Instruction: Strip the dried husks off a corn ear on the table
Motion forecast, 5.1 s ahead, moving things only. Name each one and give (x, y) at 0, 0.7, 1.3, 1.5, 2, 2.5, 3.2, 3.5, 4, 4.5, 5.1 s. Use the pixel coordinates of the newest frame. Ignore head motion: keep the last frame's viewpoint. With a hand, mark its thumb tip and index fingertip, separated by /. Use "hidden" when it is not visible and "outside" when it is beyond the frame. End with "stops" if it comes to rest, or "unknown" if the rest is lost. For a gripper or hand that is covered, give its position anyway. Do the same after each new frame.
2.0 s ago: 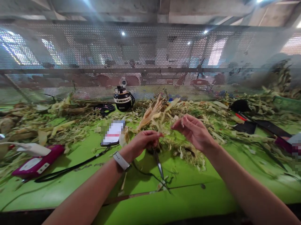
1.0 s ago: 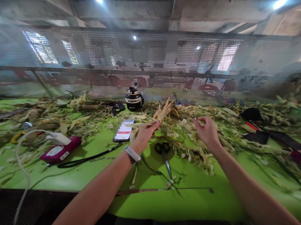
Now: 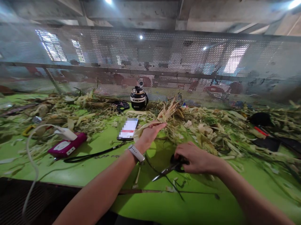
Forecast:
black-handled scissors: (170, 168) (184, 133) (178, 138) (175, 136) (176, 136) (175, 137) (182, 135) (184, 137) stops
long pale corn husk strip: (151, 124) (152, 120) (154, 119) (154, 120) (153, 119) (153, 120) (153, 119) (153, 118) (154, 119) (156, 120) (159, 121)
right hand: (185, 165)/(177, 162) (185, 138)/(188, 143) (177, 142)/(182, 145) (176, 144)/(181, 144) (178, 143)/(182, 143) (174, 144)/(180, 145) (181, 140)/(185, 144) (185, 142)/(190, 145) (186, 140)/(190, 144) (187, 139)/(189, 145) (187, 138)/(186, 146)

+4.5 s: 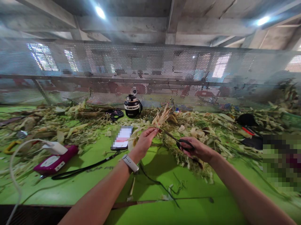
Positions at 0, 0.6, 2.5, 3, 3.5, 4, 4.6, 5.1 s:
black-handled scissors: (177, 141) (176, 141) (176, 149) (175, 153) hidden hidden (175, 153) (175, 153)
long pale corn husk strip: (150, 127) (152, 127) hidden (163, 132) (173, 135) (165, 144) (162, 133) (163, 133)
right hand: (179, 143)/(182, 149) (180, 143)/(179, 150) (178, 152)/(180, 150) (177, 156)/(178, 153) (181, 149)/(180, 147) (169, 148)/(167, 147) (168, 133)/(166, 133) (169, 139)/(167, 134)

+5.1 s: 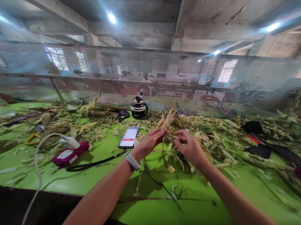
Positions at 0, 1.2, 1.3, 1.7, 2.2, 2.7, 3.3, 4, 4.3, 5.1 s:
left hand: (166, 130)/(167, 133) (170, 135)/(168, 137) (171, 135)/(169, 136) (165, 136)/(166, 129) (168, 140)/(167, 145) (170, 137)/(172, 130) (164, 130)/(165, 135) (173, 137)/(175, 143) (168, 133)/(171, 134) (167, 132)/(166, 132)
right hand: (174, 141)/(173, 136) (178, 140)/(177, 141) (177, 140)/(176, 142) (182, 137)/(180, 138) (179, 139)/(178, 141) (169, 145)/(168, 146) (170, 148)/(171, 152) (178, 134)/(181, 140) (182, 135)/(183, 141) (165, 144)/(168, 151)

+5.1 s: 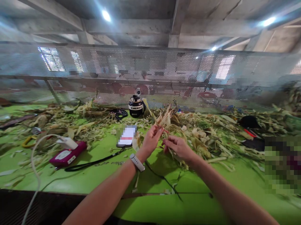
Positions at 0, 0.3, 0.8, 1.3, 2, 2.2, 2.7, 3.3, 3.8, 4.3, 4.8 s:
long pale corn husk strip: (165, 134) (163, 132) (162, 135) (163, 133) (166, 136) (167, 136) (166, 137) (168, 137) (168, 140) (164, 139) (165, 139)
left hand: (164, 130)/(164, 130) (162, 129)/(163, 131) (164, 134)/(163, 139) (166, 135)/(164, 140) (168, 139)/(167, 141) (168, 140)/(168, 142) (166, 140)/(169, 142) (170, 140)/(170, 141) (167, 143)/(166, 144) (163, 140)/(161, 141) (165, 140)/(163, 140)
right hand: (163, 141)/(166, 148) (168, 138)/(165, 139) (164, 147)/(165, 150) (163, 144)/(164, 143) (167, 141)/(169, 145) (167, 138)/(170, 142) (166, 138)/(171, 144) (166, 137)/(169, 142) (169, 142)/(172, 144) (170, 142)/(167, 138) (171, 139)/(166, 140)

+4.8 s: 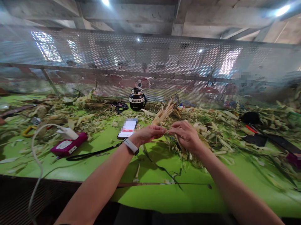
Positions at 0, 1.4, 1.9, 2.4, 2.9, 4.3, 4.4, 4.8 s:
long pale corn husk strip: (166, 132) (173, 127) (174, 129) (174, 131) (174, 127) (172, 137) (172, 138) (175, 136)
left hand: (167, 133)/(164, 133) (171, 134)/(172, 130) (169, 131)/(171, 134) (173, 129)/(172, 136) (171, 130)/(169, 135) (166, 126)/(164, 130) (166, 126)/(164, 130) (168, 125)/(167, 129)
right hand: (172, 133)/(168, 133) (175, 127)/(172, 128) (175, 130)/(169, 129) (174, 130)/(170, 130) unknown

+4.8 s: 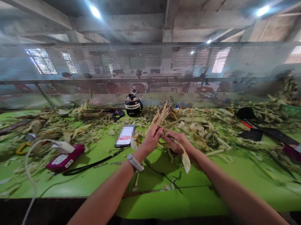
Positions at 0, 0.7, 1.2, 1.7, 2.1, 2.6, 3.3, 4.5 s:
long pale corn husk strip: (172, 139) (174, 127) (160, 134) (173, 131) (177, 137) (171, 129) (168, 134) (169, 133)
left hand: (163, 129)/(163, 133) (162, 128)/(160, 134) (155, 124)/(154, 130) (173, 138)/(169, 144) (167, 133)/(161, 138) (166, 132)/(159, 138) (167, 134)/(163, 133) (168, 134)/(166, 130)
right hand: (164, 138)/(165, 142) (170, 128)/(175, 135) (163, 137)/(166, 144) (178, 124)/(177, 126) (175, 127)/(172, 120) (183, 117)/(176, 119) (172, 126)/(172, 133) (171, 136)/(173, 139)

